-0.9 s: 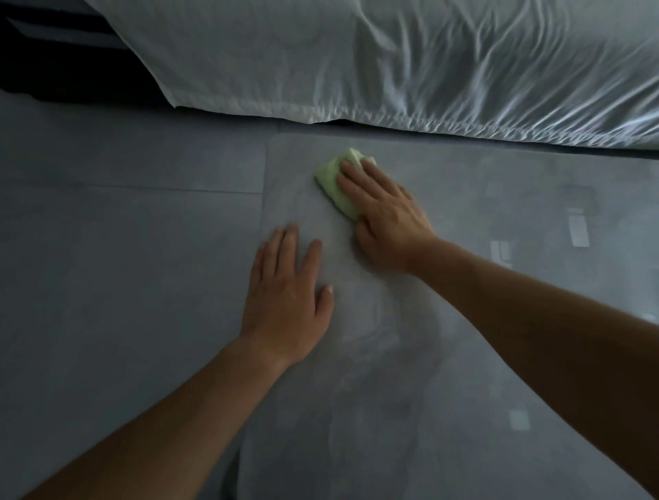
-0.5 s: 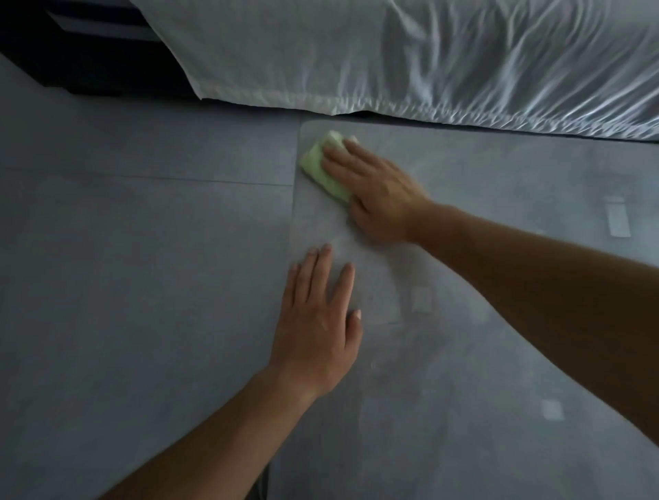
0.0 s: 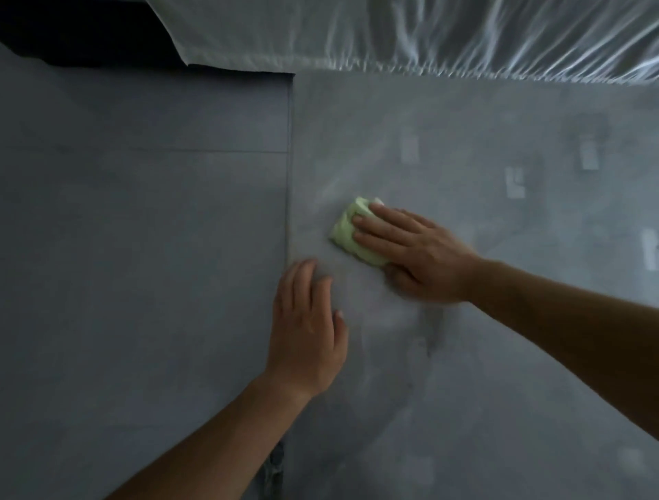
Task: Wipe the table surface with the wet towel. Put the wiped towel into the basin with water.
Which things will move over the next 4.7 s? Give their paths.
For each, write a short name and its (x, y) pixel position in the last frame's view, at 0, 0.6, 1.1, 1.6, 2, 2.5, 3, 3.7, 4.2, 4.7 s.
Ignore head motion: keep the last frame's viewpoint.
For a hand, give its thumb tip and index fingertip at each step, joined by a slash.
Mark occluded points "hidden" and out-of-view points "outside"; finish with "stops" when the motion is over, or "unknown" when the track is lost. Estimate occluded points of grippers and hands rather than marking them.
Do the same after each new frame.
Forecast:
light green towel: (362, 232) (382, 272) (360, 359) (424, 420) (334, 427) (505, 432) (548, 422) outside outside outside
left hand: (332, 313)/(323, 282) (340, 412)/(321, 367) (321, 464)/(311, 420) (317, 432)/(313, 396) (293, 370)/(307, 351) (346, 431)/(317, 366) (450, 435)/(437, 390) outside outside outside
right hand: (389, 264)/(359, 227) (395, 309)/(374, 261) (360, 406)/(347, 350) (411, 457)/(415, 401) (312, 474)/(320, 412) (483, 462)/(501, 410) (534, 458)/(573, 415) outside outside outside

